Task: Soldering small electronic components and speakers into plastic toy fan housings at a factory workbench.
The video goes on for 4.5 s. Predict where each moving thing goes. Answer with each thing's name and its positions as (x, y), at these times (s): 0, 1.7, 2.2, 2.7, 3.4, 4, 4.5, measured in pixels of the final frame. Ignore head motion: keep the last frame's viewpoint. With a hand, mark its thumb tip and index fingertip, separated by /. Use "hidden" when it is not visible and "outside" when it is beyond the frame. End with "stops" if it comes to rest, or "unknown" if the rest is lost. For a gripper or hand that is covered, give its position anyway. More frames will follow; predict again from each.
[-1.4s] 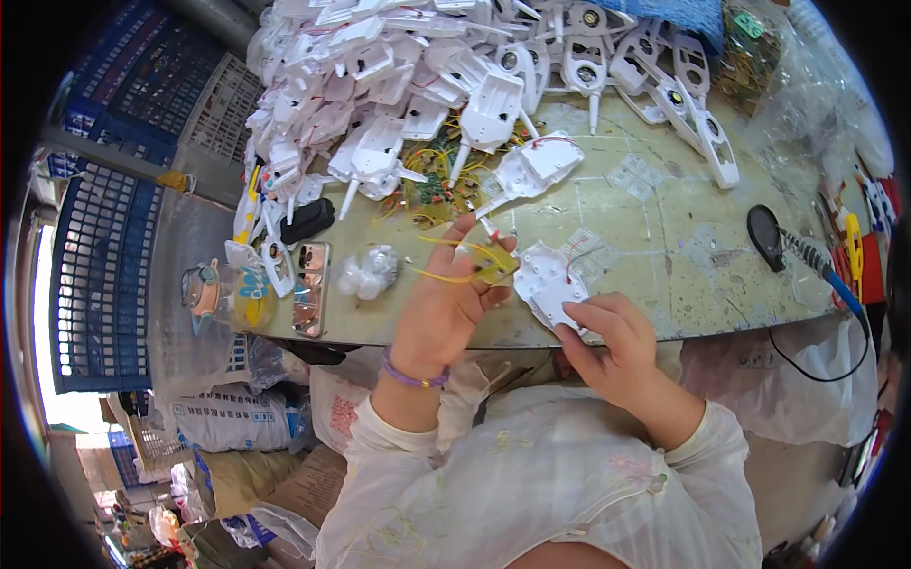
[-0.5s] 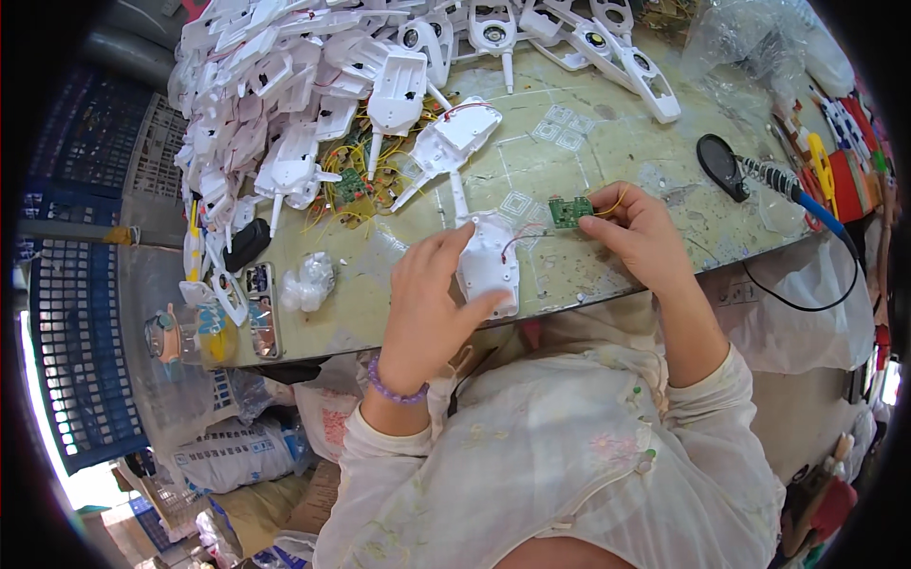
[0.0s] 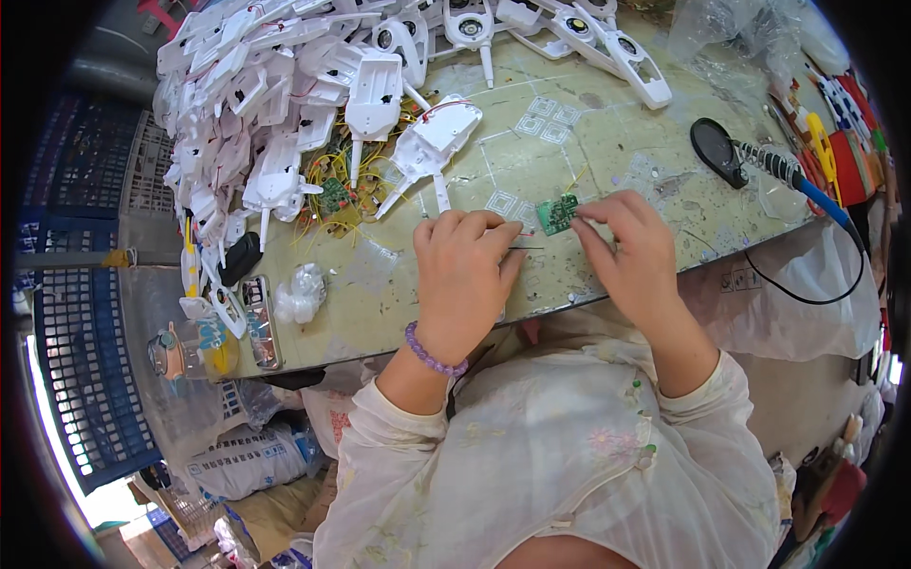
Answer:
white plastic housing half with red and black wires: (447, 208) (479, 222) (465, 217) (447, 222) stops
blue and black soldering iron: (790, 176) (790, 176) (800, 186) (735, 264) (643, 262) stops
left hand: (516, 252)/(514, 230) (532, 263)/(527, 263) (529, 258)/(528, 252) (533, 249)/(531, 243) (530, 251)/(528, 246) unknown
right hand: (583, 223)/(590, 208) (568, 230)/(575, 200) (816, 198)/(818, 202) (791, 298)/(782, 281) (691, 317)/(681, 289) (682, 322)/(673, 291) (683, 318)/(674, 288)

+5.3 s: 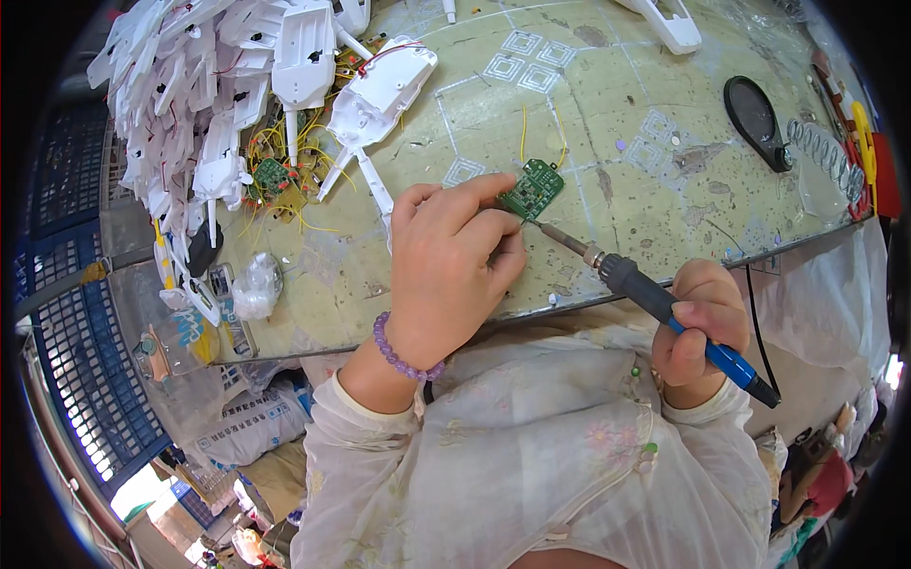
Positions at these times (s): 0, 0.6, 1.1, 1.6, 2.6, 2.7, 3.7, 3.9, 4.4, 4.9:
blue and black soldering iron: (638, 287) (632, 302) (651, 301) (645, 290) (641, 291) (650, 292) (717, 272) stops
right hand: (683, 349)/(681, 308) (649, 351)/(665, 325) (670, 367)/(684, 328) (688, 339)/(683, 303) (681, 350)/(679, 309) (693, 348)/(691, 307) (764, 323)/(756, 286) (761, 320)/(753, 284) (759, 315)/(753, 283) (755, 309)/(751, 278)

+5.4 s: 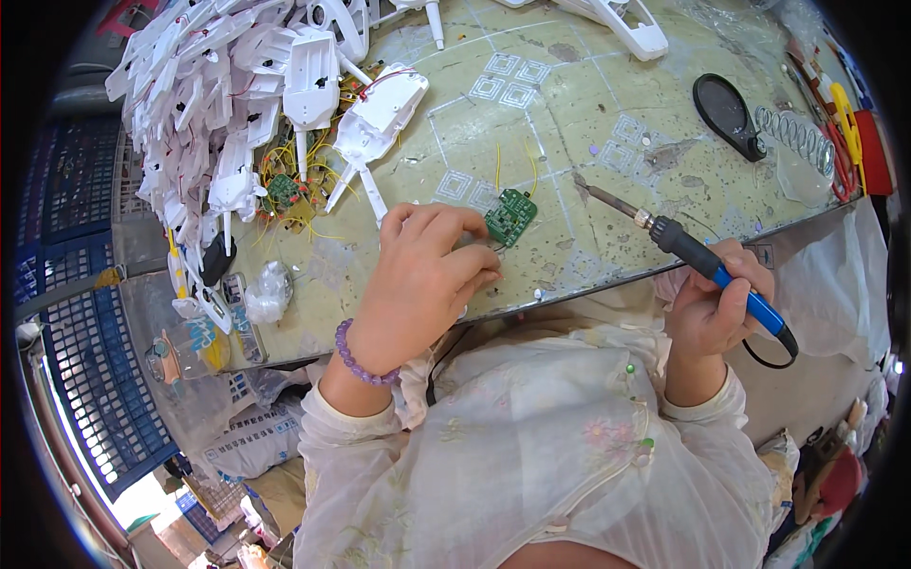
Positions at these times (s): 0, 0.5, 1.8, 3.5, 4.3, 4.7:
green circuit board with yellow wires: (510, 218) (493, 227) (503, 221) stops
white plastic housing half with red and black wires: (382, 216) (416, 224) (410, 224) (416, 221) (411, 218) (397, 247)
blue and black soldering iron: (686, 248) (675, 258) (612, 290) (619, 288) (836, 161) (828, 168)
left hand: (483, 274)/(490, 263) (463, 265)/(459, 256) (487, 258)/(485, 254) (486, 260)/(489, 252) (502, 258)/(493, 245) (510, 242)/(493, 188)
right hand: (737, 285)/(732, 257) (731, 298)/(726, 266) (680, 326)/(668, 297) (681, 326)/(668, 296) (844, 147)/(841, 146) (622, 81)/(619, 59)

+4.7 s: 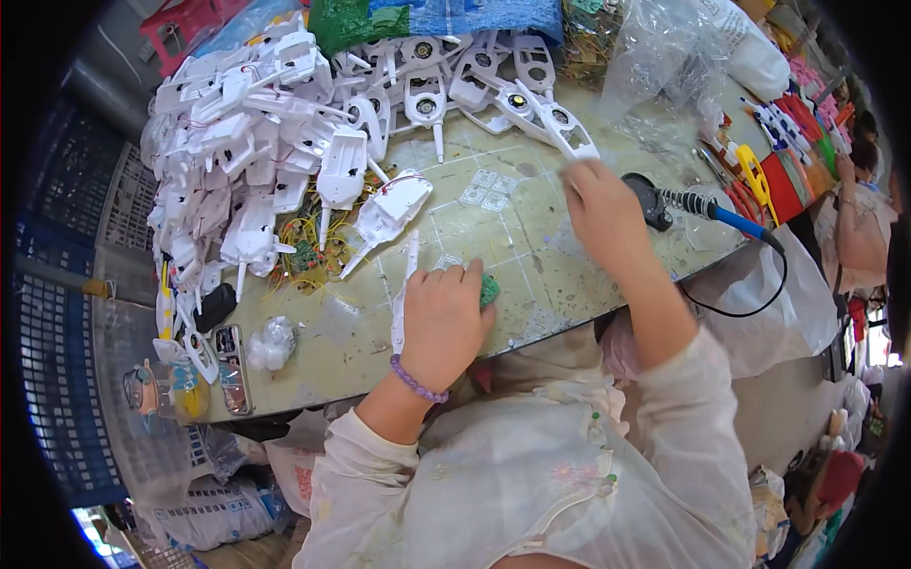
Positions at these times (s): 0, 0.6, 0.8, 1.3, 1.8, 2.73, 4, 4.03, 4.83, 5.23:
green circuit board with yellow wires: (487, 290) (424, 304) (441, 311) (444, 313) (442, 315) (477, 299) hidden hidden hidden hidden
white plastic housing half with red and black wires: (406, 306) (409, 321) (417, 326) (423, 328) (424, 327) (392, 332) stops
blue and black soldering iron: (713, 211) (713, 211) (713, 211) (713, 211) (713, 211) (713, 211) (579, 283) (576, 283) (568, 281) (568, 275)
white plastic housing half with speaker: (564, 128) (509, 278) (511, 290) stops
left hand: (489, 308)/(478, 267) (430, 329)/(413, 276) (440, 343)/(437, 289) (446, 344)/(441, 292) (445, 344)/(439, 297) (480, 317)/(478, 312) (489, 284)/(485, 283) stops
right hand: (569, 188)/(568, 173) (541, 275)/(540, 251) (467, 267)/(460, 240) (428, 276)/(429, 266) (427, 286)/(421, 282) (632, 268)/(649, 255) (607, 327)/(616, 306) (605, 326)/(613, 305) (599, 320)/(607, 299) (603, 304)/(611, 289)

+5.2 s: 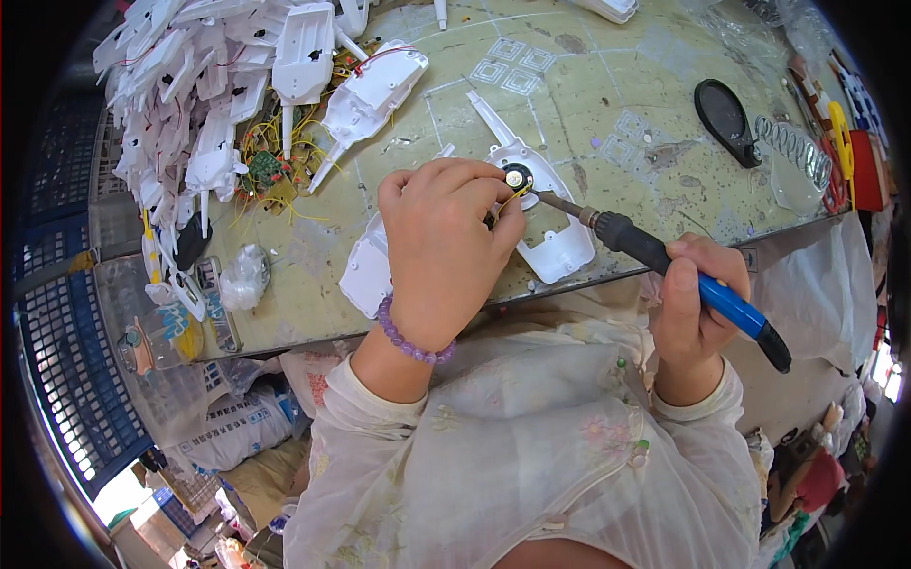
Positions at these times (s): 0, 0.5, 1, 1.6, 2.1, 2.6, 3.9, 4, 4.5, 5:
blue and black soldering iron: (633, 240) (631, 242) (634, 242) (636, 257) (629, 257) (629, 256) (627, 259) (626, 263) (660, 255) (671, 245)
right hand: (666, 266)/(681, 247) (663, 270)/(676, 249) (665, 265)/(677, 249) (657, 295)/(673, 274) (649, 293)/(665, 272) (650, 295)/(666, 273) (648, 298)/(665, 276) (646, 300)/(663, 280) (678, 301)/(695, 275) (697, 286)/(712, 260)

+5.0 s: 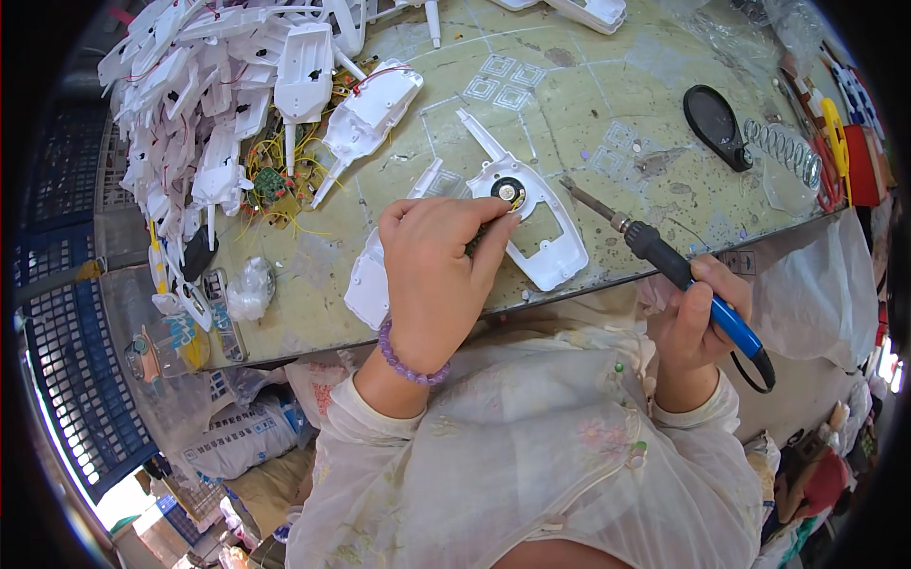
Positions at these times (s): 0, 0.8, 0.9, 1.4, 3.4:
blue and black soldering iron: (658, 252) (626, 260) (624, 262) (619, 256) (613, 245)
right hand: (687, 290)/(701, 265) (649, 298)/(665, 276) (645, 297)/(661, 275) (639, 292)/(655, 271) (636, 265)/(651, 256)

